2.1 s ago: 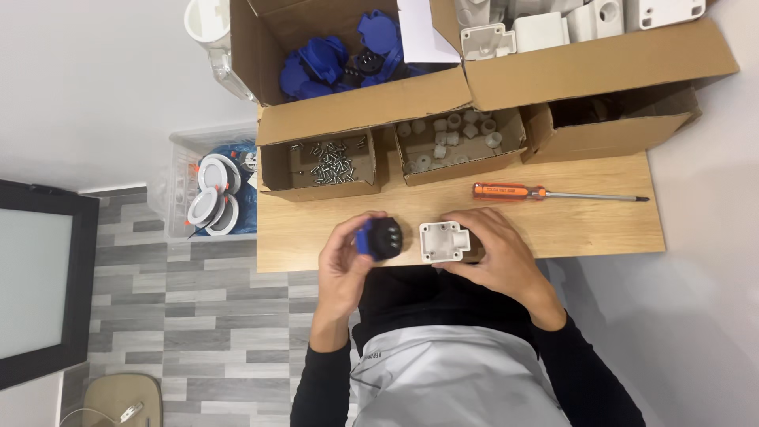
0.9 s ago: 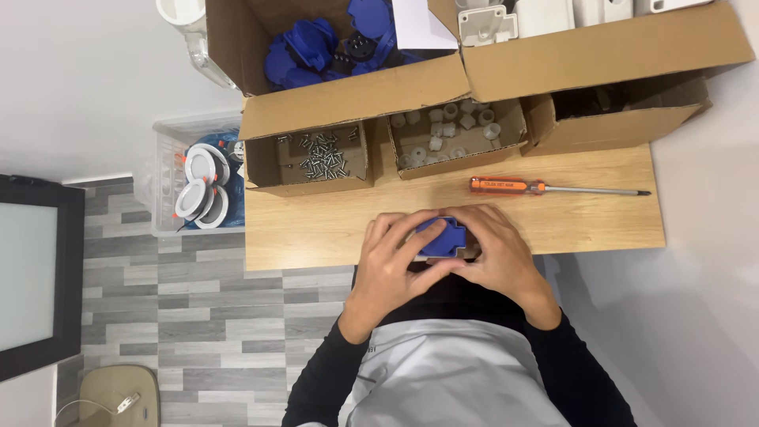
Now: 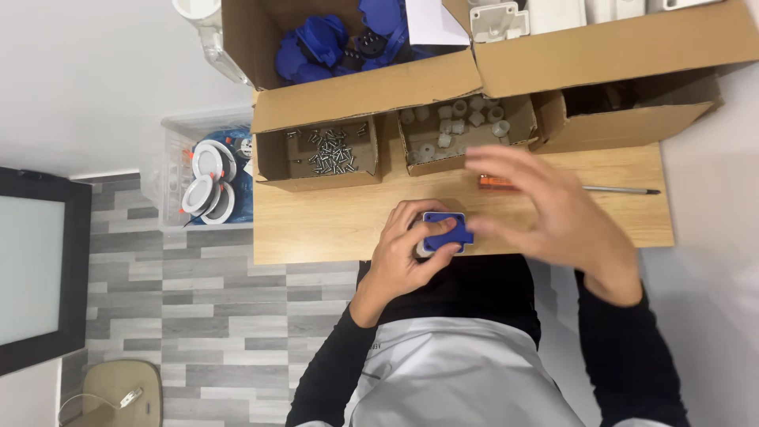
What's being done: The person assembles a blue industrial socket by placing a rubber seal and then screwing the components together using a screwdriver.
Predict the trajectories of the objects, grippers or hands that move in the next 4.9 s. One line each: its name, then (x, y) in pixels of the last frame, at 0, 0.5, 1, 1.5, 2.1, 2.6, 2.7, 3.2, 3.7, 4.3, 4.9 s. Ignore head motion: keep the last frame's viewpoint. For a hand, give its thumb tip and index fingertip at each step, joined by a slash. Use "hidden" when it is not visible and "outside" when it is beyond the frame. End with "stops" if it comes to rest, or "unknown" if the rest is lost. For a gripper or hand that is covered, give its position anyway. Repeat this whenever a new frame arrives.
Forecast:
blue socket insert with lid: (446, 230) (443, 236) (443, 237) (444, 236) (445, 235) (442, 235) (441, 234) (443, 236) (442, 247) (451, 271) (462, 273)
white socket housing: (439, 236) (436, 241) (435, 241) (436, 240) (435, 240) (432, 239) (431, 239) (433, 239) (442, 234) (456, 247) (458, 241)
small white seal plug: hidden hidden hidden hidden (539, 221) (496, 235) (486, 237) (476, 236) (474, 233) (485, 250) hidden
left hand: (458, 245)/(452, 226) (456, 251)/(456, 223) (454, 249)/(456, 221) (462, 258)/(453, 221) (457, 262)/(437, 225) (453, 256)/(436, 225) (452, 256)/(432, 225) (451, 257)/(434, 228) (450, 259)/(433, 244) (455, 272)/(445, 272) (460, 274)/(464, 286)
right hand: (471, 228)/(462, 164) (438, 132)/(460, 145) (439, 127)/(467, 138) (511, 179)/(515, 166) (541, 230)/(542, 214) (497, 248)/(502, 224) (491, 247)/(492, 227) (481, 242)/(478, 228) (477, 236)/(477, 232) (491, 272)/(493, 256) (498, 226)/(479, 238)

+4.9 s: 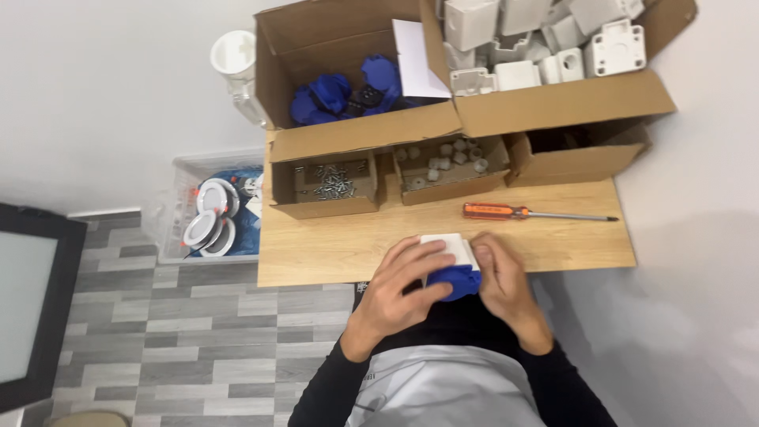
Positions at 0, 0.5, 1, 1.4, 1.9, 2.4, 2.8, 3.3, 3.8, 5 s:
blue socket insert with lid: (453, 282) (437, 255) (435, 256) (436, 254) (436, 251) stops
white socket housing: (448, 254) (431, 259) (429, 260) (430, 258) (431, 256) (431, 253) (430, 252) (437, 251) stops
orange-handled screwdriver: (523, 213) (521, 214) (552, 203) (502, 182) (377, 168) (394, 160) (417, 175) (511, 211) (533, 236) (543, 253)
small metal screw: hidden hidden hidden hidden hidden hidden (335, 183) (365, 212) (399, 233) (426, 254)
left hand: (451, 281)/(455, 289) (447, 274)/(432, 241) (443, 278)/(427, 241) (445, 276)/(430, 240) (444, 274)/(433, 236) (443, 271)/(431, 231) (448, 271)/(427, 225) (378, 242)/(367, 223) (409, 234)/(402, 226) (427, 246)/(425, 243)
right hand: (483, 243)/(468, 256) (497, 226)/(502, 200) (534, 215)/(552, 189) (507, 192)/(560, 147) (371, 177)/(379, 147) (392, 167)/(411, 125) (425, 185)/(463, 146) (526, 219)/(611, 181) (555, 246)/(636, 220) (563, 270)/(620, 240)

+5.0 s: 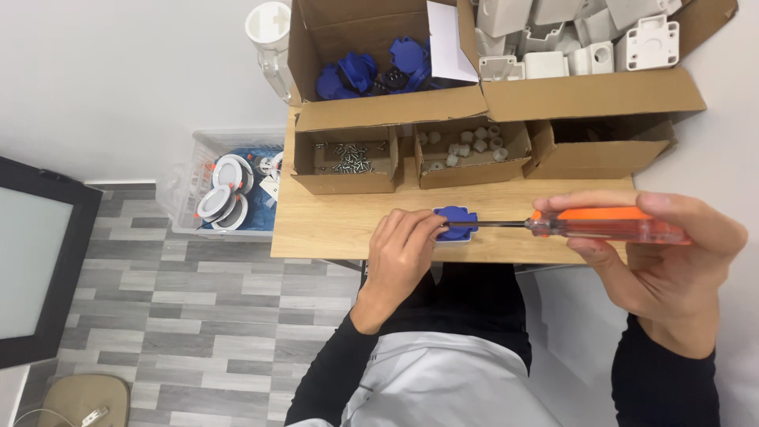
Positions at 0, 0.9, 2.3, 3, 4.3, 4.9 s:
orange-handled screwdriver: (563, 224) (536, 192) (526, 190) (523, 190) (520, 199) (525, 193)
small metal screw: (444, 224) (473, 226) stops
left hand: (443, 223)/(442, 219) (455, 258)/(469, 222) (460, 261)/(467, 224) stops
right hand: (582, 241)/(645, 205) (541, 197)/(566, 133) (496, 196)/(529, 131) (520, 207)/(517, 135) (541, 213)/(512, 144) (476, 193)/(528, 143)

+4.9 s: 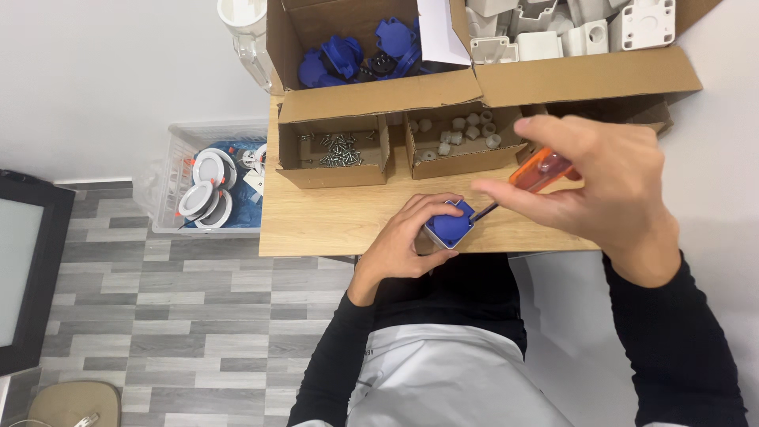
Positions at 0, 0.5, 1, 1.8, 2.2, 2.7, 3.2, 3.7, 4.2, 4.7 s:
white socket housing: (441, 232) (441, 232) (442, 233) (442, 234) (441, 232) (447, 230) (453, 221) stops
orange-handled screwdriver: (524, 180) (518, 183) (517, 176) (513, 179) (516, 183) (515, 165) (477, 117) (394, 118) (437, 116) (550, 193)
small metal screw: hidden hidden hidden hidden hidden hidden hidden hidden (335, 122) (409, 177)
left hand: (456, 254)/(461, 214) (456, 253)/(461, 213) (455, 254)/(460, 213) (456, 252)/(462, 212) (459, 250)/(461, 211) (462, 242)/(459, 205) (466, 239)/(453, 199) (459, 229)/(449, 192) (462, 240)/(447, 190) (420, 204)/(406, 177)
right hand: (473, 182)/(528, 127) (520, 203)/(509, 126) (470, 187)/(516, 116) (472, 192)/(507, 139) (532, 190)/(514, 142) (493, 182)/(532, 107) (506, 131)/(552, 93) (387, 126)/(410, 98) (466, 119)/(503, 97) (607, 195)/(645, 186)

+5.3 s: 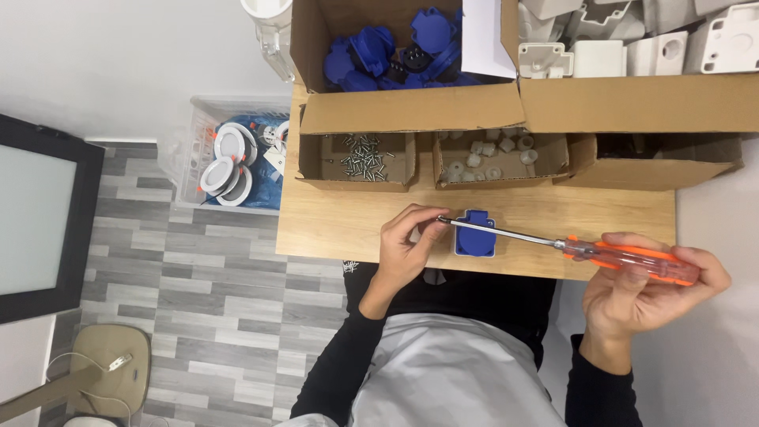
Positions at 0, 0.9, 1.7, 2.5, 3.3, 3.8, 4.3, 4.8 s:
orange-handled screwdriver: (581, 249) (594, 245) (652, 254) (613, 187) (608, 201) (606, 207) (609, 213) (587, 219)
small metal screw: (440, 218) (446, 223) (503, 247) (521, 196) (525, 200) (525, 206) stops
left hand: (445, 224)/(448, 213) (440, 222)/(443, 218) (468, 257)/(490, 227) (503, 248)/(497, 210) stops
right hand: (640, 266)/(680, 254) (652, 257)/(698, 243) (727, 253)/(695, 220) (637, 216)/(679, 129) (617, 229)/(635, 168) (562, 219)/(630, 164) (625, 238)/(635, 171) (526, 220)/(619, 193)

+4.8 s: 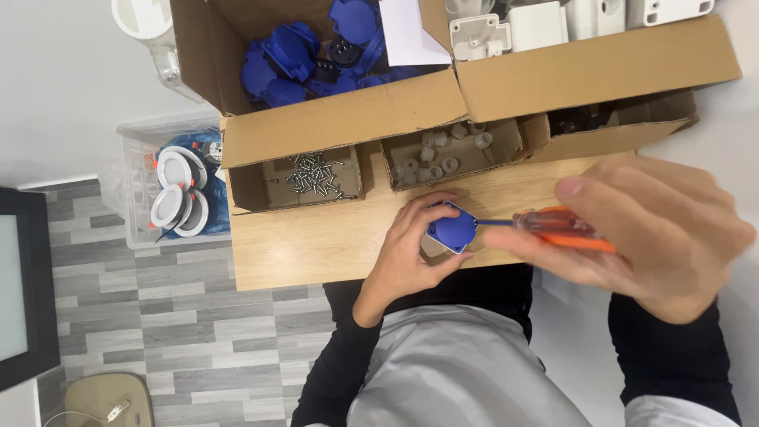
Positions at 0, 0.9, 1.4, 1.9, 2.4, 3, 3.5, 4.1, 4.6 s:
orange-handled screwdriver: (543, 225) (549, 229) (548, 234) (540, 235) (546, 235) (556, 258) (544, 236) (546, 233) (552, 240)
right hand: (480, 232)/(572, 194) (500, 270)/(557, 184) (553, 260)/(550, 211) (496, 271)/(537, 198) (518, 254)/(546, 209) (608, 260)/(542, 251) (500, 226)/(547, 209) (549, 264)/(537, 213) (602, 244)/(540, 227)

